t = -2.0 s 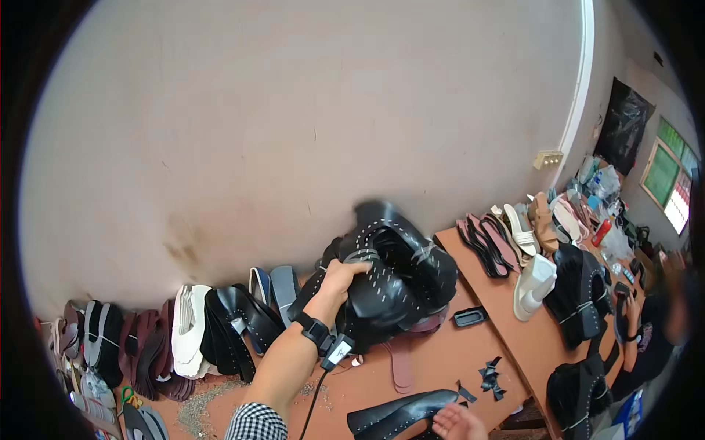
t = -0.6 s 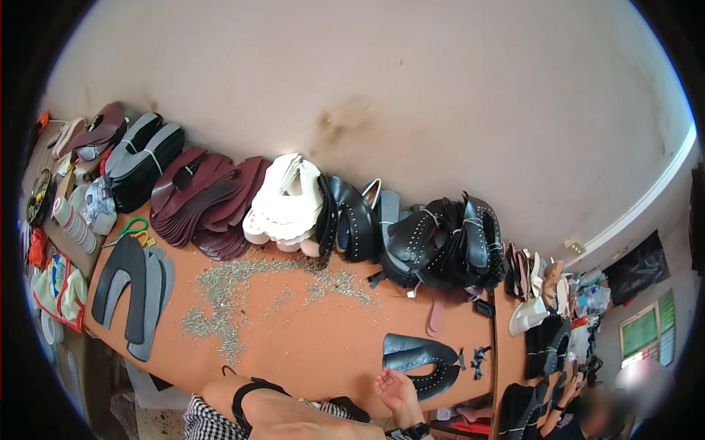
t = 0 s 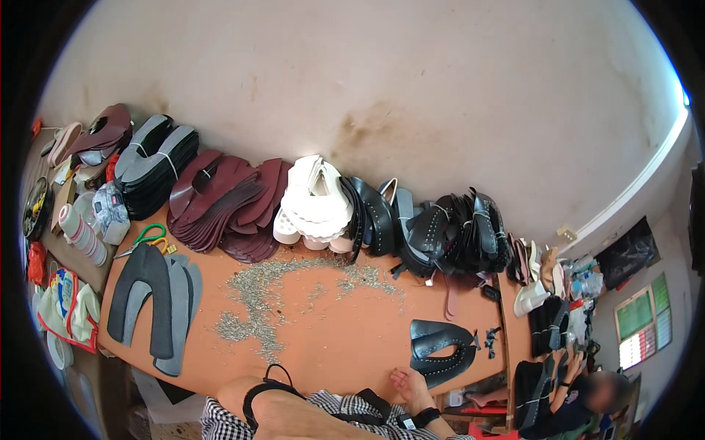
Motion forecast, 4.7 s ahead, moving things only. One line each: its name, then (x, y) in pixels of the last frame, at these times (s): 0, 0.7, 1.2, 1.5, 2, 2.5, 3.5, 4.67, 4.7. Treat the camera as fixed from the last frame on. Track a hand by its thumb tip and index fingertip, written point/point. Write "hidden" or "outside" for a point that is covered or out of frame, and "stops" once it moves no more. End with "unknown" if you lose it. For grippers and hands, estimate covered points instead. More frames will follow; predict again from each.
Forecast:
right hand: (402, 367)/(396, 368) (400, 366)/(396, 367) (429, 360)/(429, 359) (438, 346)/(435, 346) (442, 337)/(438, 337) (413, 342)/(410, 342) (399, 311)/(391, 310) (438, 339)/(433, 318) (438, 339)/(432, 319)

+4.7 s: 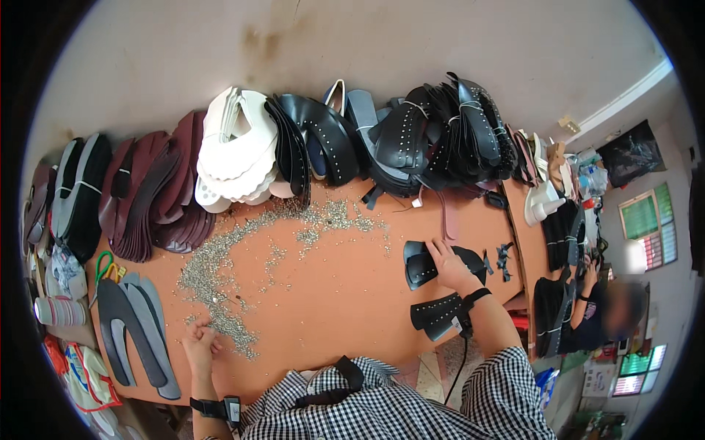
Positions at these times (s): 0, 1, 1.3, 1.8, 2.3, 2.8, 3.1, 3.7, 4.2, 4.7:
left hand: (211, 329)/(209, 322) (209, 328)/(207, 321) (208, 328)/(206, 321) (210, 326)/(208, 319) (219, 328)/(218, 322) (178, 328)/(180, 328) (160, 329)/(163, 331) (149, 321)/(134, 324) (140, 324)/(129, 322) (134, 327)/(128, 327)
right hand: (442, 271)/(431, 247) (440, 264)/(438, 242) (438, 267)/(430, 245) (444, 269)/(435, 252) (422, 264)/(430, 242) (382, 283)/(378, 281) (383, 283)/(378, 280) (382, 287)/(381, 281) (368, 293)/(367, 289) (367, 292)/(366, 287)

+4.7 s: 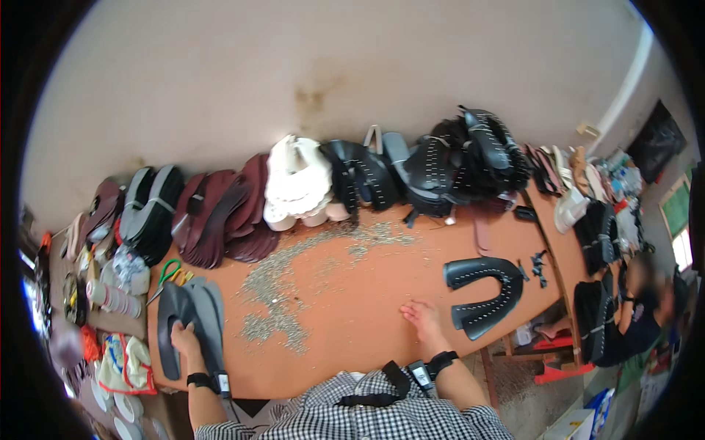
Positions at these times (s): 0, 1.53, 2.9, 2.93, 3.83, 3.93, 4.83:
dark grey U-shaped shoe upper: (174, 299) (434, 297) (371, 273) (371, 273) (384, 286) (386, 288) (370, 312)
left hand: (191, 326)/(184, 325) (300, 307)/(298, 303) (359, 308)/(357, 305) (361, 306)/(359, 304) (374, 308)/(367, 304) (378, 309)/(371, 307) (312, 301)/(307, 299)
right hand: (414, 303)/(413, 299) (456, 280)/(449, 273) (378, 307)/(387, 304) (376, 307)/(385, 304) (377, 318)/(380, 316) (380, 320)/(385, 319) (391, 309)/(394, 307)

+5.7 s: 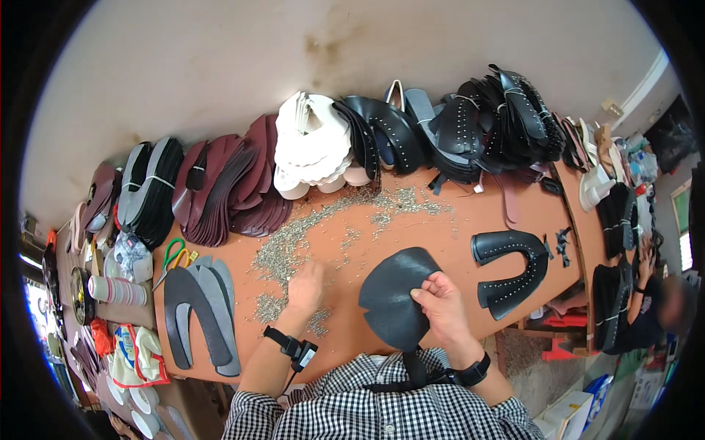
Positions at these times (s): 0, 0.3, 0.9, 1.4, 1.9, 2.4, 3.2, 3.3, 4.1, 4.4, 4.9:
dark grey U-shaped shoe upper: (394, 295) (391, 304) (395, 316) (391, 319) (393, 319) (406, 318) (405, 290) (403, 296) (437, 287) (434, 286) (417, 297)
left hand: (323, 276)/(321, 272) (373, 289)/(370, 285) (391, 296)/(389, 291) (388, 297)/(386, 294) (394, 292)/(388, 284) (408, 295)/(397, 266) (338, 260)/(337, 258) (339, 260)/(336, 258) (304, 258)/(303, 254) (300, 304)/(298, 298) (310, 286)/(311, 282)
right hand: (414, 289)/(421, 284) (400, 294)/(408, 291) (396, 301)/(401, 298) (391, 301)/(394, 300) (396, 303)/(400, 298) (411, 299)/(414, 294) (420, 285)/(422, 281) (422, 286)/(424, 274) (459, 279)/(461, 261) (460, 277)/(460, 260) (438, 286)/(440, 264)

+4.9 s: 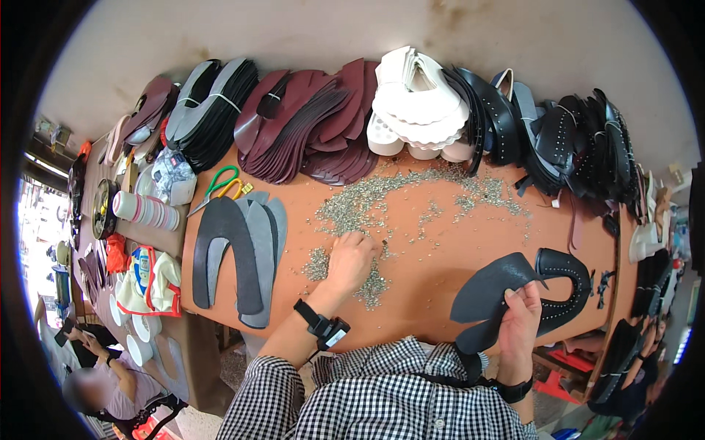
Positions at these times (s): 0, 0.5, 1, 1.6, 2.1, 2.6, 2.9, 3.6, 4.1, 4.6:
dark grey U-shaped shoe upper: (486, 295) (461, 295) (468, 316) (463, 280) (463, 296) (482, 315) (486, 316) (467, 311) stops
left hand: (372, 251)/(373, 247) (409, 260)/(409, 258) (467, 293)/(468, 286) (459, 287)/(457, 265) (469, 287)/(463, 252) (487, 300)/(489, 272) (492, 300)/(491, 275) (473, 292)/(475, 267) (473, 293)/(475, 266) (461, 291)/(466, 285)
right hand: (510, 290)/(517, 269) (479, 291)/(487, 287) (470, 299)/(475, 295) (458, 297)/(460, 287) (476, 294)/(476, 292) (492, 308)/(489, 291) (498, 306)/(495, 288) (485, 298)/(487, 296) (482, 300)/(485, 298) (473, 293)/(475, 295)

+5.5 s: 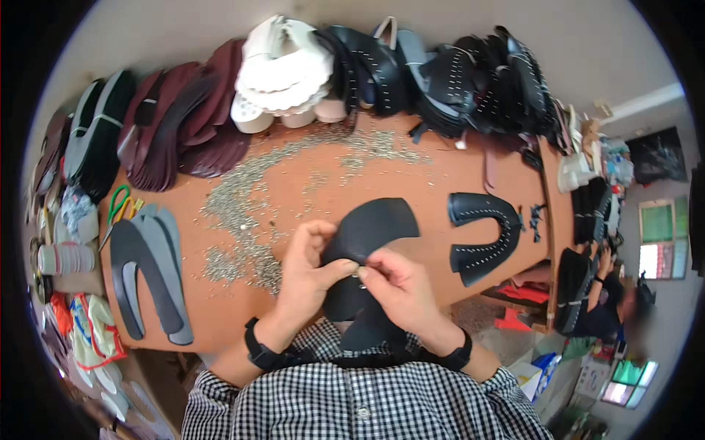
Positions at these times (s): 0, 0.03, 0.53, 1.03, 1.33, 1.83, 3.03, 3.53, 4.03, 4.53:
dark grey U-shaped shoe upper: (347, 269) (342, 268) (372, 294) (373, 297) (364, 289) (369, 275) (348, 274) (356, 293) (350, 303) (346, 294)
left hand: (356, 264)/(338, 230) (354, 264)/(334, 223) (377, 268)/(364, 242) (374, 264)/(357, 247) (323, 243)/(325, 231) (248, 245)/(251, 237) (292, 253)/(286, 249) (350, 269)/(348, 261) (353, 278)/(344, 271) (350, 266)/(339, 259)
right hand: (362, 271)/(361, 266) (358, 273)/(357, 266) (387, 273)/(391, 271) (378, 272)/(378, 261) (373, 260)/(365, 243) (391, 247)/(384, 230) (364, 256)/(363, 248) (356, 271)/(359, 265) (354, 284)/(363, 282) (352, 280)/(355, 274)

